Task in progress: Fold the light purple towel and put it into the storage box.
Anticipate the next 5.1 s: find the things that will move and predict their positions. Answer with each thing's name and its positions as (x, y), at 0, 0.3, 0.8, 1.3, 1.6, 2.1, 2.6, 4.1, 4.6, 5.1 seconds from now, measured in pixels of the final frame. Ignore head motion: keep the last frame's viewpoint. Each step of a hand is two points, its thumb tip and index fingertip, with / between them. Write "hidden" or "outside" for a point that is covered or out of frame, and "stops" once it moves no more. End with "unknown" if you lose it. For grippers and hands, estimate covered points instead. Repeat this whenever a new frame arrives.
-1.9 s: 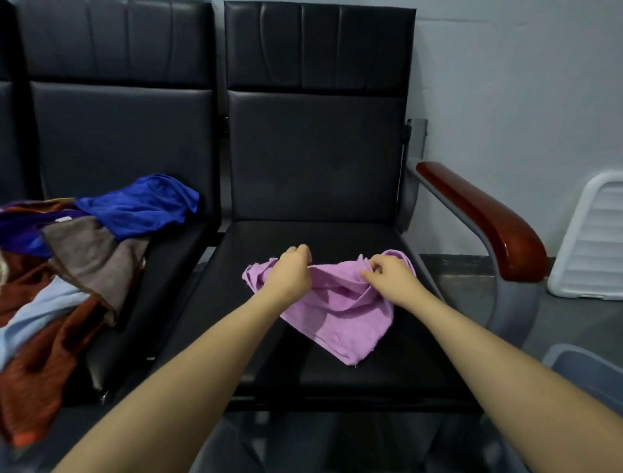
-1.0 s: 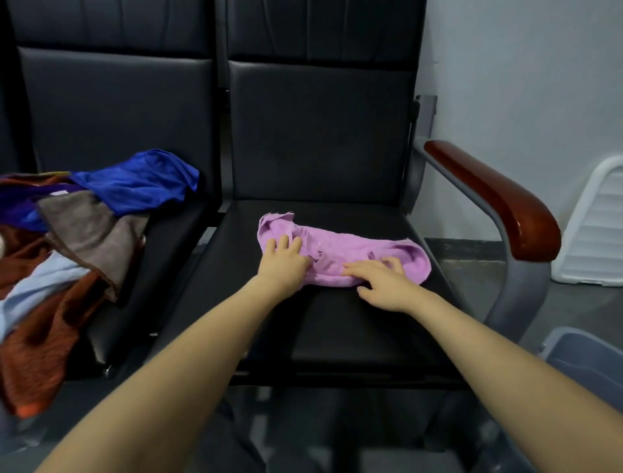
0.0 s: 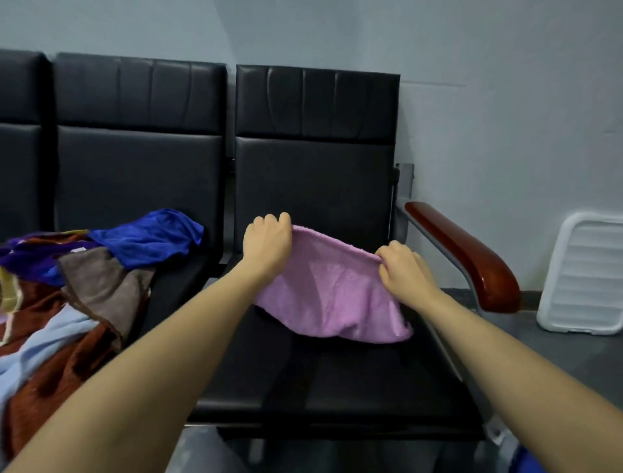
light purple towel: (329, 291) (328, 283) (324, 259) (342, 238) (337, 241) (329, 202) (329, 261) (320, 313) (314, 315) (328, 324)
left hand: (274, 234)/(280, 227) (259, 222)/(267, 215) (243, 191)/(252, 189) (243, 137)/(253, 139) (245, 136)/(252, 133) (249, 133)/(259, 128) (254, 201)/(254, 204) (265, 288)/(253, 281) (248, 307)/(239, 303) (273, 273)/(265, 275)
right hand: (382, 259)/(377, 258) (403, 245)/(399, 250) (405, 225)/(399, 220) (449, 152)/(443, 154) (444, 144)/(437, 147) (423, 144)/(413, 142) (414, 209)/(405, 211) (343, 291)/(337, 280) (321, 312)/(318, 296) (295, 315)/(294, 300)

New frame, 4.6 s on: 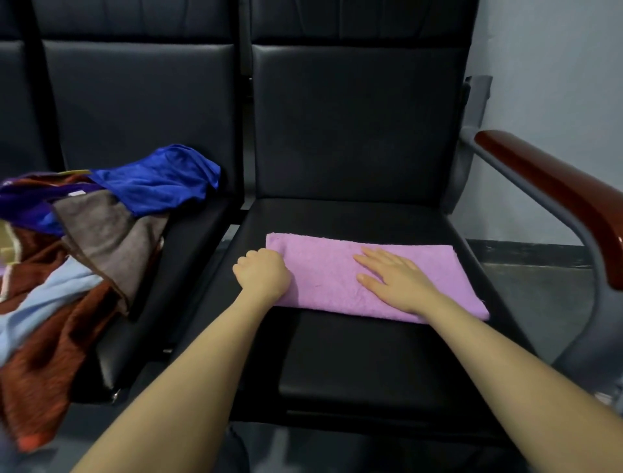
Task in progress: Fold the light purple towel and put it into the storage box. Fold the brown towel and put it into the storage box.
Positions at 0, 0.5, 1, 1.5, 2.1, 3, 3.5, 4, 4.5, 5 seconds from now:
light purple towel: (350, 277) (366, 293) (393, 309) (388, 297) (380, 294) outside outside outside outside outside
left hand: (271, 265)/(260, 260) (300, 226)/(290, 228) (420, 243)/(407, 257) (348, 267)/(319, 259) (348, 260)/(327, 247) outside outside outside outside outside
right hand: (360, 275)/(355, 253) (327, 277)/(326, 257) (426, 255)/(418, 273) (401, 274)/(449, 275) (400, 264)/(419, 263) outside outside outside outside outside

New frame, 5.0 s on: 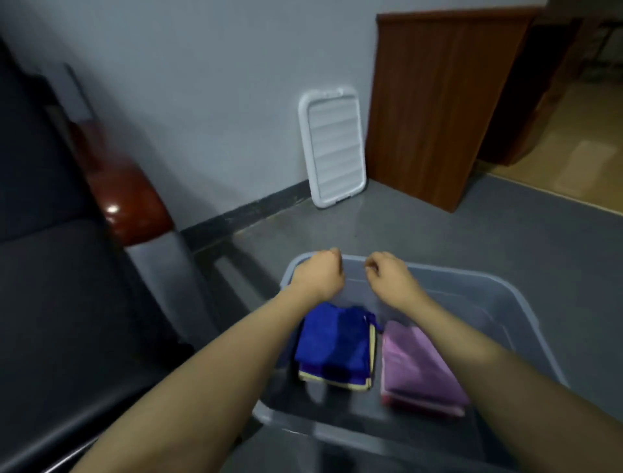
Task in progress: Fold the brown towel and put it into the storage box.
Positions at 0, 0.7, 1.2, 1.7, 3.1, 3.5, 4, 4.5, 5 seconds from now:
left hand: (336, 260)/(335, 258) outside unknown
right hand: (367, 266)/(366, 268) outside outside unknown

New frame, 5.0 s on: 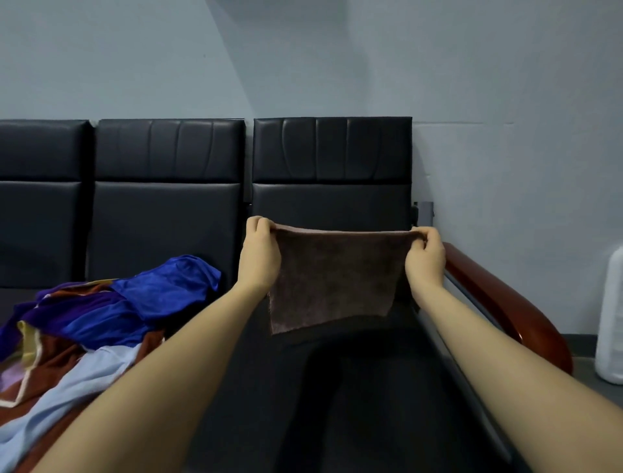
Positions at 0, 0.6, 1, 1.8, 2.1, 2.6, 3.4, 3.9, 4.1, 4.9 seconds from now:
brown towel: (336, 276) (343, 349) (337, 373) (327, 365) (324, 367) (324, 369) (363, 374) (367, 379) (365, 376) (415, 327)
left hand: (266, 233)/(273, 229) (273, 305)/(268, 312) (276, 339)/(277, 335) (285, 361)/(265, 349) (282, 366)/(260, 360) (288, 341)/(290, 326) (343, 347)/(343, 337) (351, 374)/(336, 356) (351, 373)/(344, 350) (381, 328)/(379, 299)
right hand: (422, 238)/(410, 230) (425, 304)/(415, 314) (403, 335)/(399, 334) (344, 358)/(340, 345) (336, 374)/(334, 352) (314, 383)/(322, 353) (379, 367)/(384, 376) (394, 362)/(413, 357) (378, 363)/(419, 361) (432, 319)/(455, 317)

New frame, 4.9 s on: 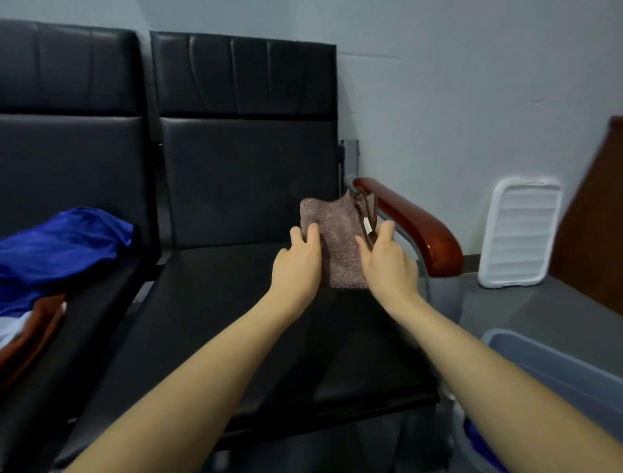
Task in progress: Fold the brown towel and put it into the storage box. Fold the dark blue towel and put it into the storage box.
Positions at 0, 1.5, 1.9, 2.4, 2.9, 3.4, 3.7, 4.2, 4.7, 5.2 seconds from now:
brown towel: (340, 242) (526, 424) (530, 429) (536, 430) (536, 430) hidden hidden hidden hidden hidden
dark blue towel: (63, 244) (63, 244) (63, 244) (63, 244) (63, 244) (63, 244) (63, 244) (63, 244) (65, 239) (112, 257)
left hand: (310, 251)/(306, 225) (496, 413)/(497, 401) (508, 432)/(504, 414) (548, 371)/(543, 362) (520, 220)/(514, 217) (231, 201)/(232, 202) (87, 242)/(92, 245) (26, 277)/(33, 262) (26, 260)/(37, 256) (71, 216)/(80, 211)
right hand: (355, 236)/(375, 232) (544, 452)/(537, 415) (551, 452)/(541, 428) (581, 397)/(570, 389) (539, 247)/(530, 245) (270, 207)/(265, 212) (138, 237)/(130, 241) (76, 275)/(69, 270) (57, 278)/(52, 266) (112, 232)/(113, 245)

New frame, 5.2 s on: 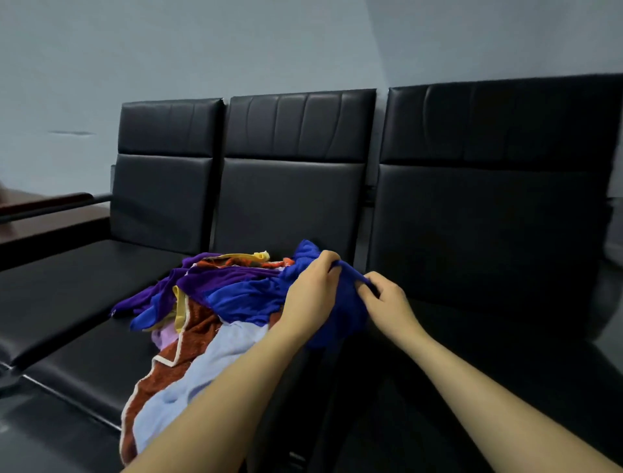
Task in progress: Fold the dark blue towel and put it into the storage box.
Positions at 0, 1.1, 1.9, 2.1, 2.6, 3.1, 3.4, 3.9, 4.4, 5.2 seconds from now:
dark blue towel: (339, 297) (521, 384) (500, 330) (493, 303) (516, 319) (501, 306) (495, 315) (502, 268) (515, 354) (487, 377)
left hand: (334, 263)/(338, 258) (529, 279)/(518, 271) (528, 207)/(558, 212) (536, 180)/(569, 185) (512, 194)/(511, 186) (479, 184)/(485, 179) (467, 207)/(476, 201) (477, 210)/(483, 209) (479, 312)/(474, 320) (447, 334)/(445, 340)
right hand: (355, 281)/(352, 293) (529, 312)/(538, 307) (586, 248)/(616, 243) (567, 239)/(564, 218) outside/(620, 195) (622, 215)/outside (613, 217)/outside (601, 221)/(611, 214) (605, 326)/(607, 327) (541, 349)/(538, 352)

